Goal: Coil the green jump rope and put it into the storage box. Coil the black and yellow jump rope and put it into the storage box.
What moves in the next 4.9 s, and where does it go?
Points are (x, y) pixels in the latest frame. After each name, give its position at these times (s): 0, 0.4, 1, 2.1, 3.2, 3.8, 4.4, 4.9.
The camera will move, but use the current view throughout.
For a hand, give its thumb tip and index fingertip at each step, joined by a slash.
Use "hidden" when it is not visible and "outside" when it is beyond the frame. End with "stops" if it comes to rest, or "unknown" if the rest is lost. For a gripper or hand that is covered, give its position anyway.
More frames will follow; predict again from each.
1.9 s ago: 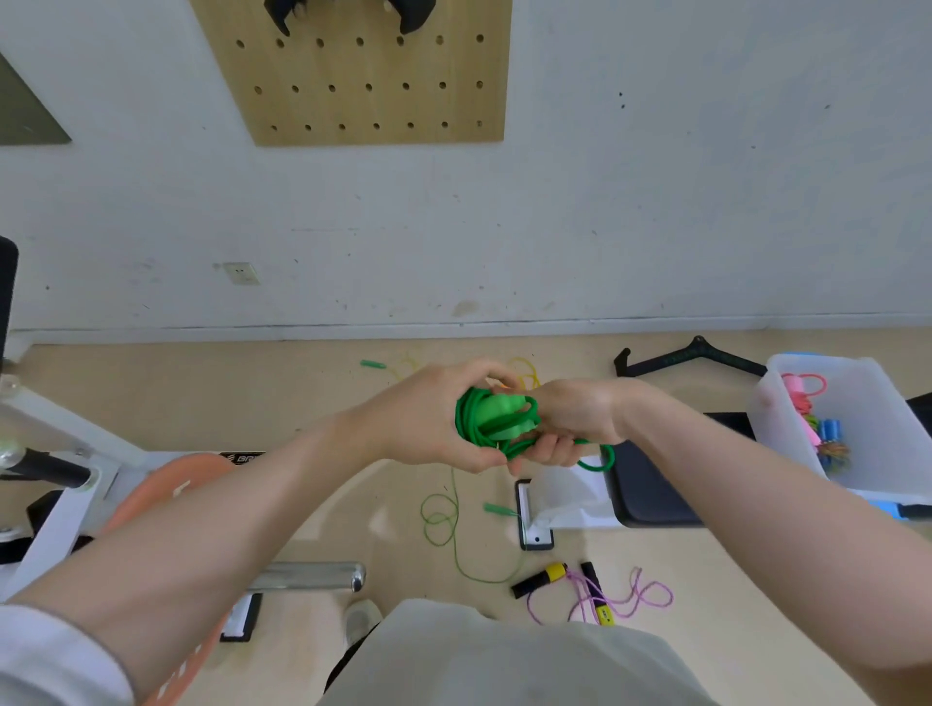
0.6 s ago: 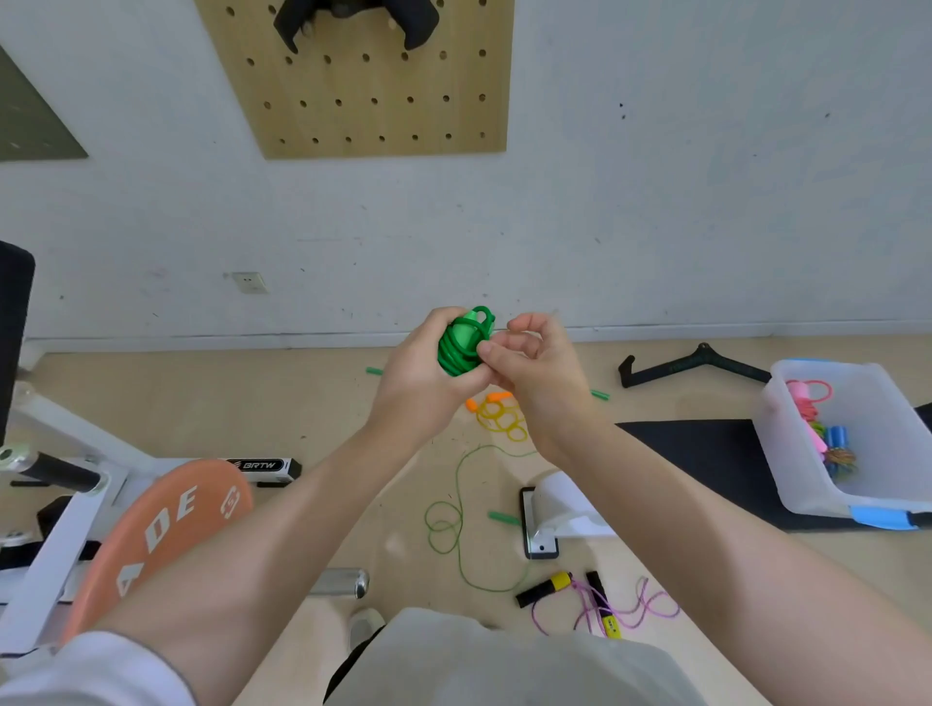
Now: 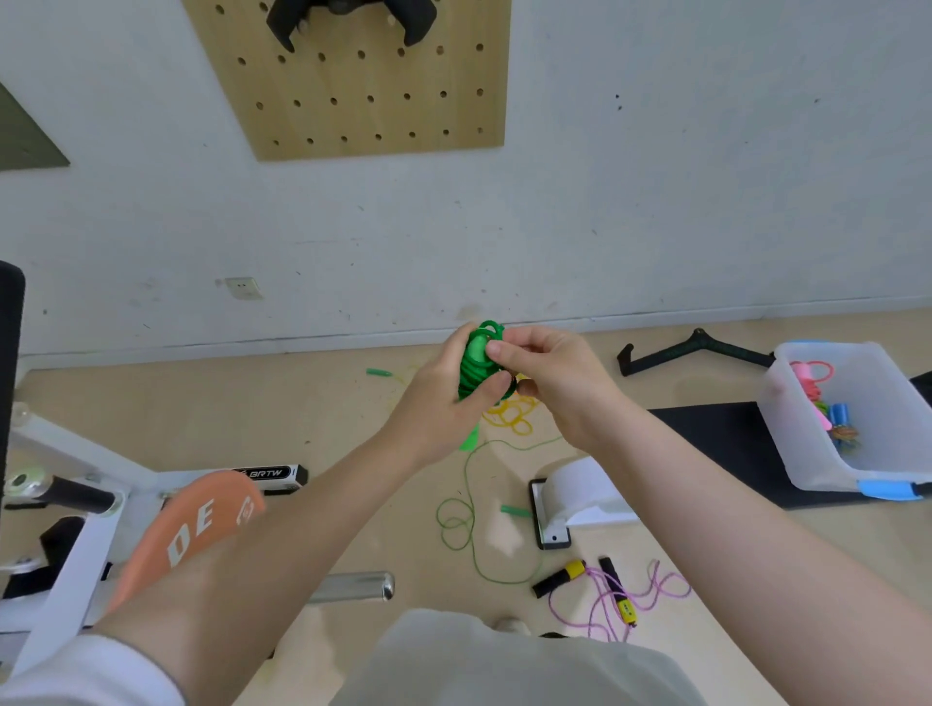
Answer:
thick green jump rope: (481, 367) (444, 386) (435, 380) (435, 424) (657, 476) (850, 464) (859, 457) (859, 457)
left hand: (507, 367)/(499, 331) (432, 350)/(444, 342) (431, 391)/(430, 351) (418, 390)/(443, 376) (662, 449)/(682, 448) (900, 428)/(887, 419) (838, 441)/(845, 438) (687, 554)/(693, 541)
right hand: (483, 346)/(484, 343) (431, 353)/(442, 357) (447, 376)/(443, 377) (450, 411)/(456, 394) (708, 482)/(712, 461) (868, 451)/(873, 445) (896, 420)/(901, 424) (732, 524)/(730, 529)

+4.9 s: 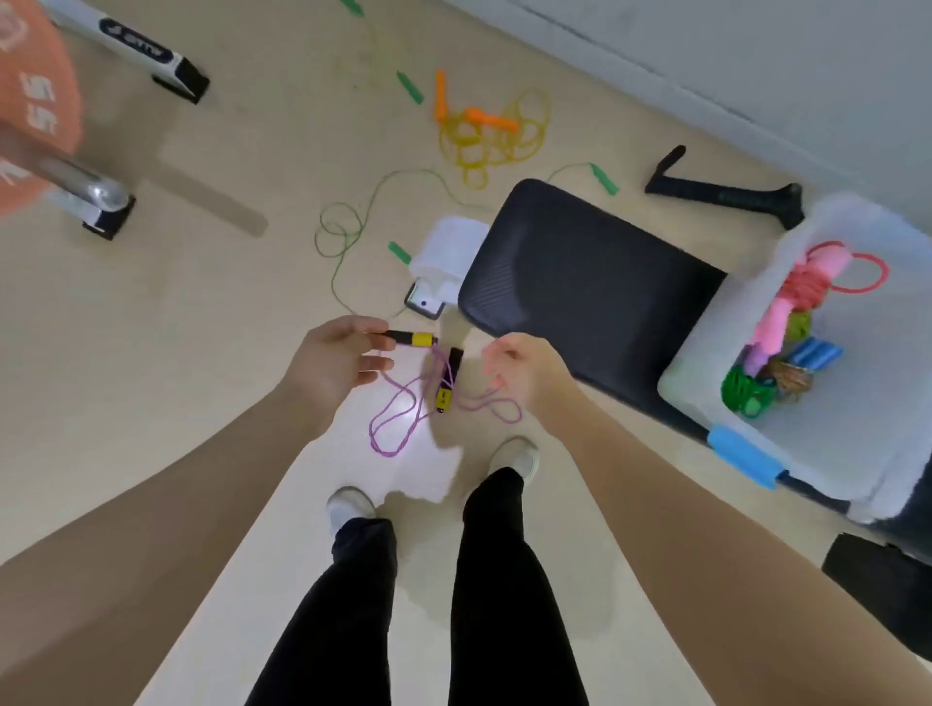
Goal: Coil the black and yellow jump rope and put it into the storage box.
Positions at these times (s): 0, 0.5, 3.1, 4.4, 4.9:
left hand: (371, 341)/(389, 331) (361, 362)/(376, 352) unknown
right hand: (491, 356)/(481, 359) (448, 375)/(448, 375) unknown

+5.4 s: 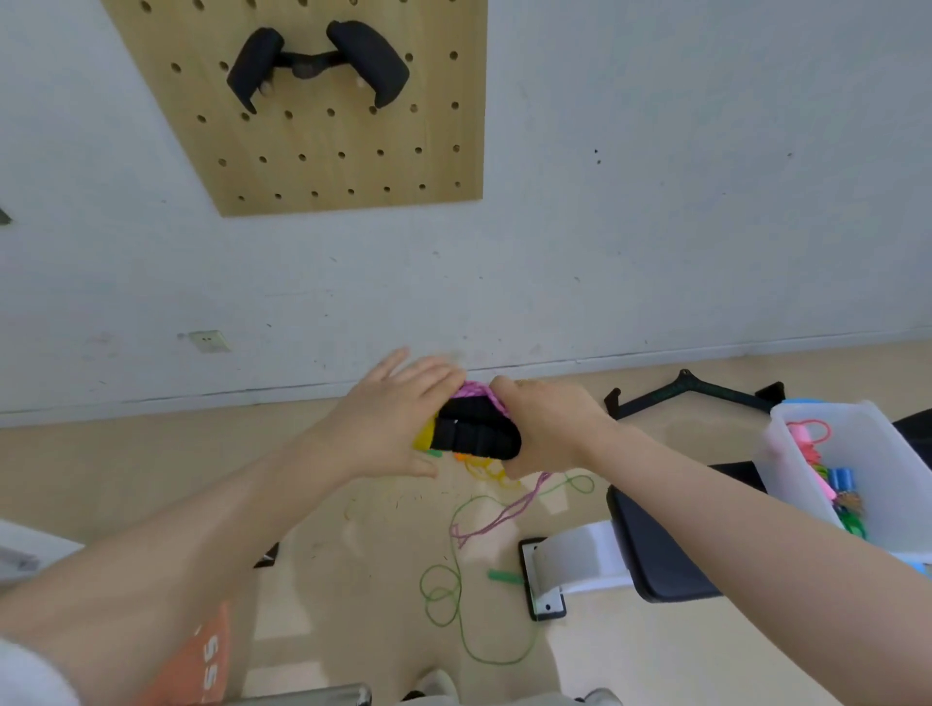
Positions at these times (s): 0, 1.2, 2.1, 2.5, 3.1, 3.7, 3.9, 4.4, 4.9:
black and yellow jump rope with pink cord: (463, 422) (482, 482) (464, 406) (442, 405) (460, 483) (479, 416) (471, 494) (455, 404) (484, 478)
left hand: (436, 464)/(465, 365) (433, 482)/(473, 470) (421, 446)/(468, 390) (416, 427)/(421, 374) (407, 488)/(476, 406) (434, 475)/(479, 442) (415, 508)/(431, 498) (448, 455)/(439, 441) (428, 520)/(446, 500)
right hand: (506, 459)/(510, 410) (491, 455)/(521, 477) (492, 423)/(506, 452) (444, 375)/(473, 403) (484, 404)/(521, 425) (476, 461)/(501, 499) (511, 479)/(527, 493) (496, 426)/(486, 450) (510, 470)/(519, 505)

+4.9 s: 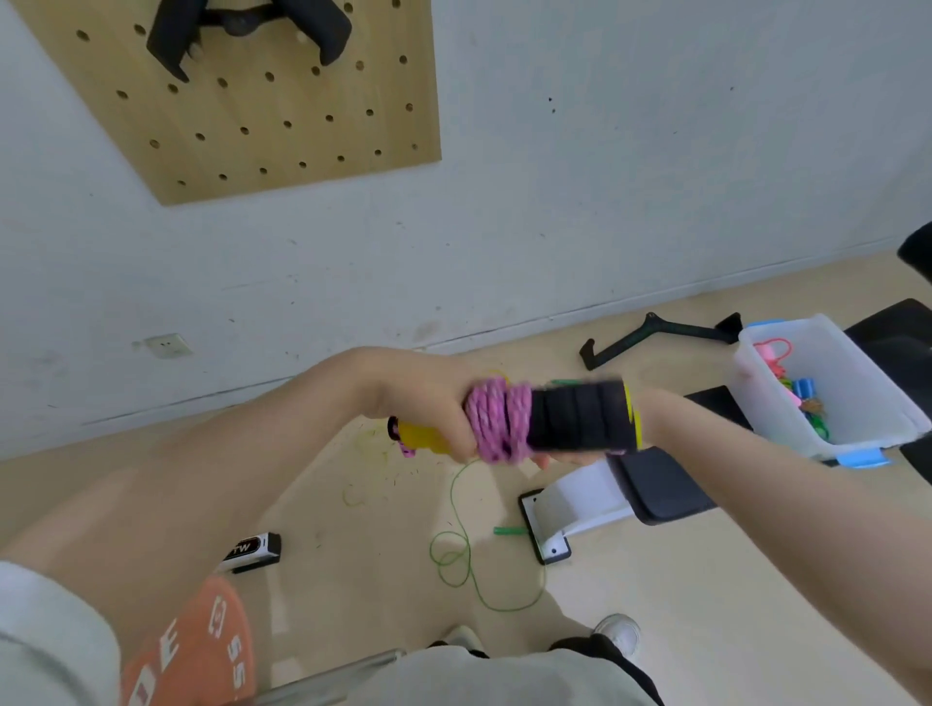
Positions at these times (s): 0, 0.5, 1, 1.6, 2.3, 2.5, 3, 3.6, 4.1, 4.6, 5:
black and yellow jump rope with pink cord: (510, 421) (473, 421) (507, 313) (566, 298) (782, 253) (796, 255) (790, 315) (821, 333) (791, 328) (767, 328) (773, 356)
left hand: (468, 464)/(482, 443) (447, 450)/(441, 432) (516, 295)/(502, 303) (571, 288)/(547, 290) (634, 246)/(658, 237) (645, 250)/(657, 236) (704, 308)/(692, 292) (744, 333)/(740, 321) (703, 332)/(700, 305) (683, 315)/(671, 319) (671, 334)/(690, 342)
right hand: (528, 413)/(544, 442) (468, 483)/(466, 411) (474, 323)/(489, 332) (511, 349)/(528, 310) (751, 213)/(727, 204) (715, 208)/(725, 195) (689, 228)/(709, 249) (707, 287)/(693, 296) (676, 301)/(676, 300) (714, 289)/(733, 264) (712, 306)/(682, 301)

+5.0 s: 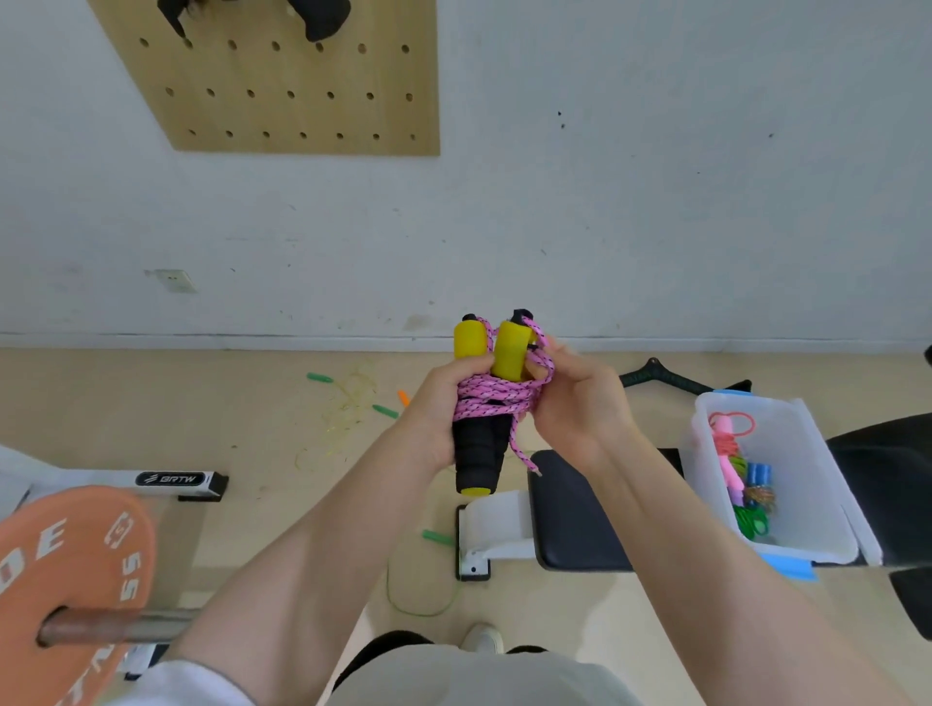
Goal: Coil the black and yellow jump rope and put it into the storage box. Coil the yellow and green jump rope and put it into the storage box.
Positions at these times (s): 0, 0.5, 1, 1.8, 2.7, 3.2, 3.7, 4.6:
black and yellow jump rope with pink cord: (491, 397) (429, 404) (330, 423) (465, 461) (781, 471) (765, 465) (766, 487) (766, 487)
left hand: (500, 362)/(514, 375) (450, 374)/(446, 375) (334, 393)/(326, 410) (480, 442)/(498, 449) (790, 423)/(773, 443) (691, 460)/(686, 468) (496, 451)/(503, 447) (292, 409)/(300, 404)
right hand: (531, 341)/(512, 330) (473, 352)/(465, 325) (339, 407)/(329, 432) (513, 424)/(516, 435) (797, 465)/(791, 446) (765, 497)/(769, 467) (556, 442)/(546, 450) (369, 407)/(370, 406)

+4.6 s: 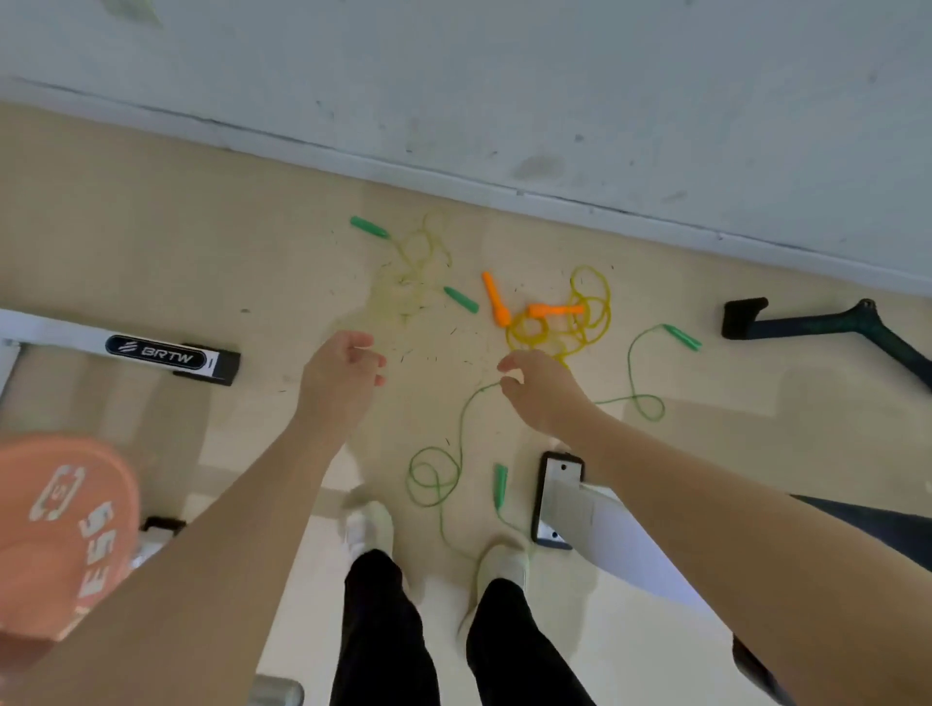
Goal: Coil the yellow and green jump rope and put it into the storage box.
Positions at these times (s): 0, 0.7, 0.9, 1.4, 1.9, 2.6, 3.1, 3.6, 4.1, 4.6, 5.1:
yellow jump rope with green handles: (412, 269) (411, 279) (406, 283) (417, 310) outside hidden outside hidden hidden outside outside
left hand: (361, 354)/(374, 342) (390, 315)/(399, 315) (387, 315)/(398, 321) (440, 276)/(464, 276) unknown
right hand: (507, 375)/(500, 364) (468, 318)/(466, 301) (435, 327)/(437, 324) (409, 373)/(421, 372) (653, 420)/(678, 466) unknown

